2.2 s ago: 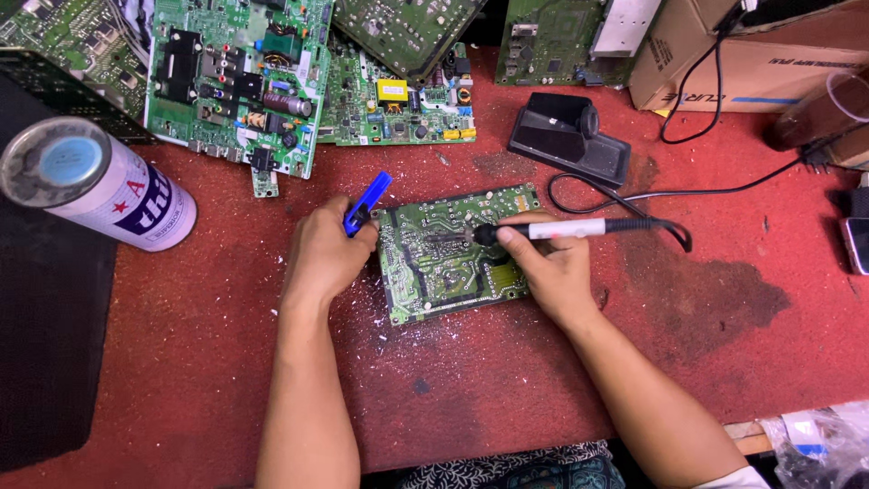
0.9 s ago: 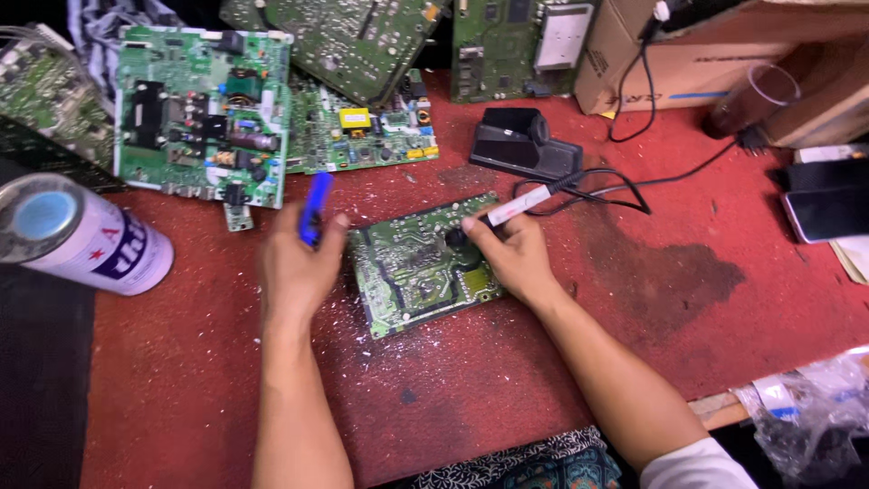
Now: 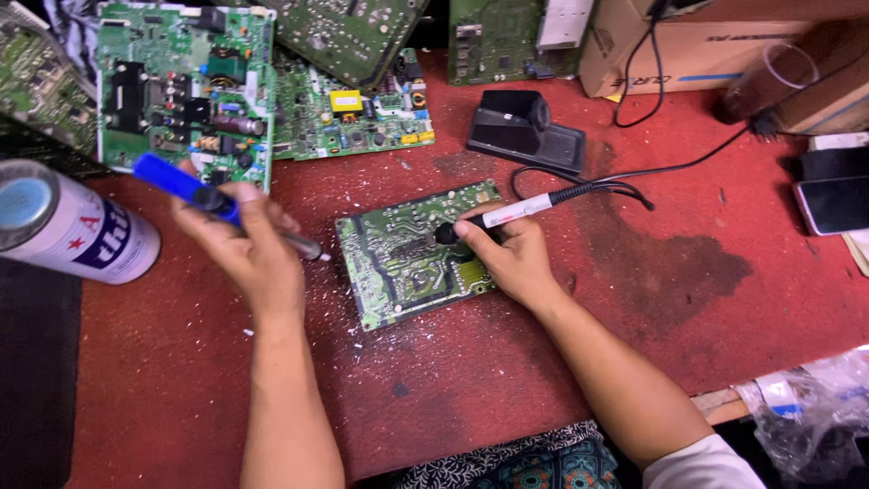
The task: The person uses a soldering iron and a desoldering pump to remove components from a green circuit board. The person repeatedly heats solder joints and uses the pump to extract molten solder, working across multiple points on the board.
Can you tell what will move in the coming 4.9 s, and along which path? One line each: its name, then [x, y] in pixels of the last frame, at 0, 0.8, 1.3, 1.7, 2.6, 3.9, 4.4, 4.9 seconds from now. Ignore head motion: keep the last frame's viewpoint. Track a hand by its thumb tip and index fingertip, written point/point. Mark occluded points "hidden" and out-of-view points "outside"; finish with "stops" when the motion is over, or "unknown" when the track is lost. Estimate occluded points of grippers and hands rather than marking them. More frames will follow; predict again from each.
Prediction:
blue desoldering pump: [228, 208] [253, 208] [247, 208] [250, 209] [266, 209] [276, 213] [266, 215] [269, 216]
white and black soldering iron: [502, 216] [497, 221] [507, 215] [502, 219] [497, 220] [476, 217] [438, 178] [443, 181]
left hand: [238, 186]/[188, 170] [264, 192]/[247, 168] [260, 192]/[238, 168] [262, 194]/[240, 168] [280, 195]/[257, 168] stops
right hand: [458, 229]/[462, 220] [447, 234]/[450, 224] [463, 222]/[465, 212] [454, 229]/[456, 220] [451, 230]/[454, 221] [430, 227]/[440, 223] [396, 204]/[427, 213] [397, 201]/[426, 213]

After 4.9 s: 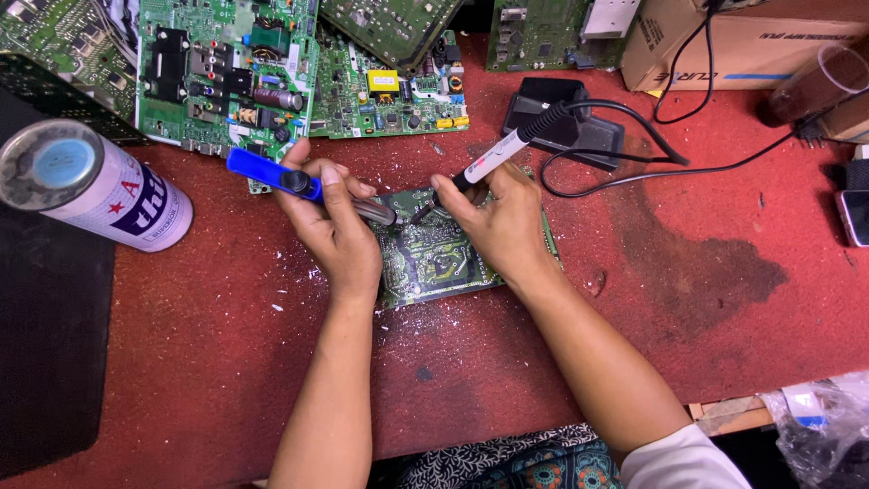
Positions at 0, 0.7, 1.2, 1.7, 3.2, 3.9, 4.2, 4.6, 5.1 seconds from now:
blue desoldering pump: [312, 189] [348, 188] [313, 192] [255, 207] [302, 199] [320, 200] [327, 199] [329, 199] [364, 191]
white and black soldering iron: [486, 164] [545, 140] [580, 162] [539, 192] [530, 198] [529, 202] [526, 207] [524, 214] [569, 186]
left hand: [328, 173]/[304, 147] [367, 178]/[342, 145] [358, 183]/[338, 161] [231, 189]/[242, 161] [291, 191]/[295, 155] [312, 193]/[316, 157] [321, 193]/[324, 155] [325, 193]/[328, 157] [380, 193]/[387, 153]
right hand: [438, 183]/[465, 197] [490, 149]/[505, 172] [520, 168]/[527, 181] [485, 194]/[492, 202] [482, 200]/[488, 205] [480, 202]/[485, 208] [478, 206]/[484, 206] [474, 211]/[480, 209] [516, 186]/[519, 186]

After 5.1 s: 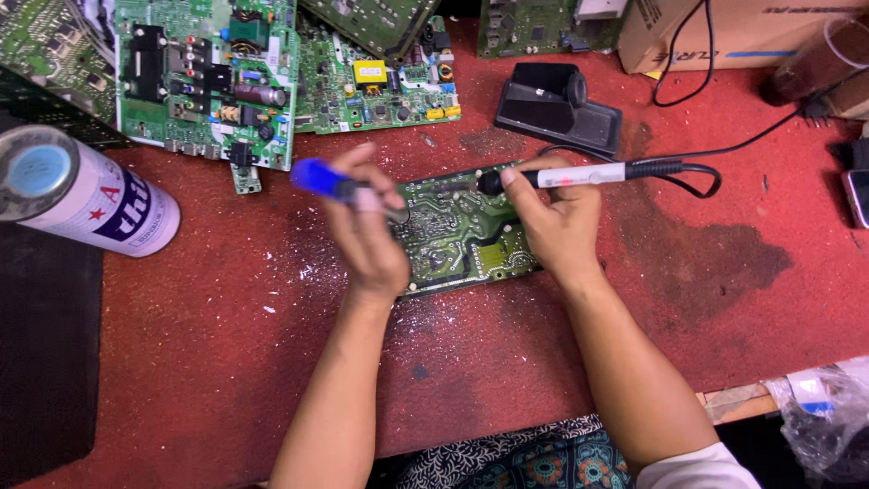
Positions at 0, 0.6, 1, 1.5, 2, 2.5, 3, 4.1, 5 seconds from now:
blue desoldering pump: [348, 190] [405, 185] [235, 221] [248, 206] [279, 196] [294, 195] [302, 196] [322, 196] [254, 206]
white and black soldering iron: [562, 177] [588, 165] [536, 187] [528, 191] [528, 192] [526, 193] [524, 192] [566, 173] [534, 189]
left hand: [364, 191]/[371, 149] [420, 186]/[397, 136] [176, 241]/[270, 220] [206, 194]/[212, 159] [242, 196]/[243, 153] [264, 195]/[262, 151] [274, 196]/[275, 151] [352, 183]/[319, 145] [223, 189]/[245, 169]
right hand: [508, 179]/[510, 178] [533, 158]/[537, 160] [481, 189]/[487, 190] [473, 197]/[478, 196] [471, 197]/[476, 196] [472, 198]/[477, 196] [473, 199]/[476, 198] [510, 180]/[517, 179] [477, 199]/[482, 200]

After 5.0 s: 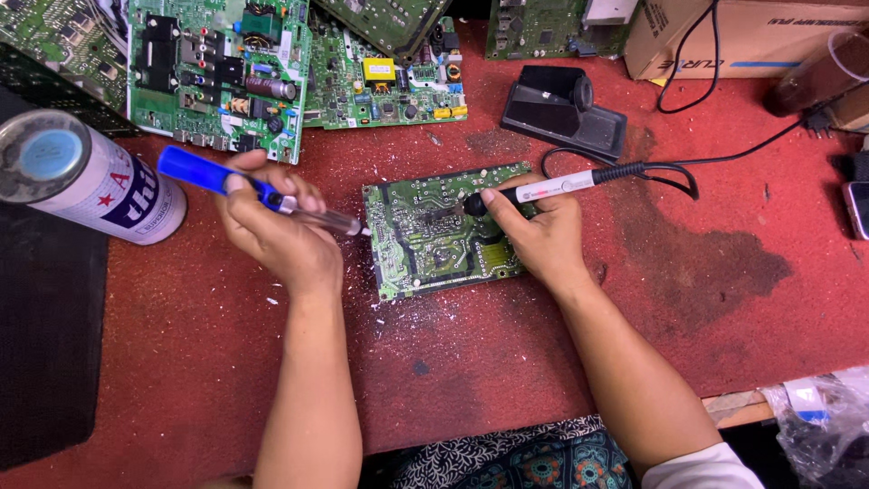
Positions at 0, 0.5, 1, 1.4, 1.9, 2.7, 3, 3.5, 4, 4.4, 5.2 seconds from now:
blue desoldering pump: [263, 196] [290, 190] [303, 187] [311, 188] [328, 187] [297, 203] [251, 192] [253, 191] [280, 180] stops
white and black soldering iron: [540, 189] [537, 191] [528, 200] [528, 199] [544, 191] [558, 183] [547, 184] [530, 195] [518, 201] [519, 201] [514, 206]
left hand: [234, 177]/[257, 158] [265, 179]/[286, 154] [286, 181]/[303, 155] [300, 185]/[312, 156] [318, 188]/[332, 156] [287, 211]/[329, 179] [234, 174]/[279, 164] [223, 182]/[214, 147] [294, 163]/[257, 141] [291, 162]/[255, 138] [299, 162]/[265, 138]
right hand: [484, 196]/[488, 198] [482, 197]/[487, 198] [474, 206]/[479, 206] [477, 205]/[481, 204] [489, 199]/[494, 196] [502, 185]/[507, 186] [493, 182]/[495, 184] [476, 192]/[484, 182] [464, 201]/[476, 188] [463, 203]/[473, 192] [458, 207]/[468, 198]

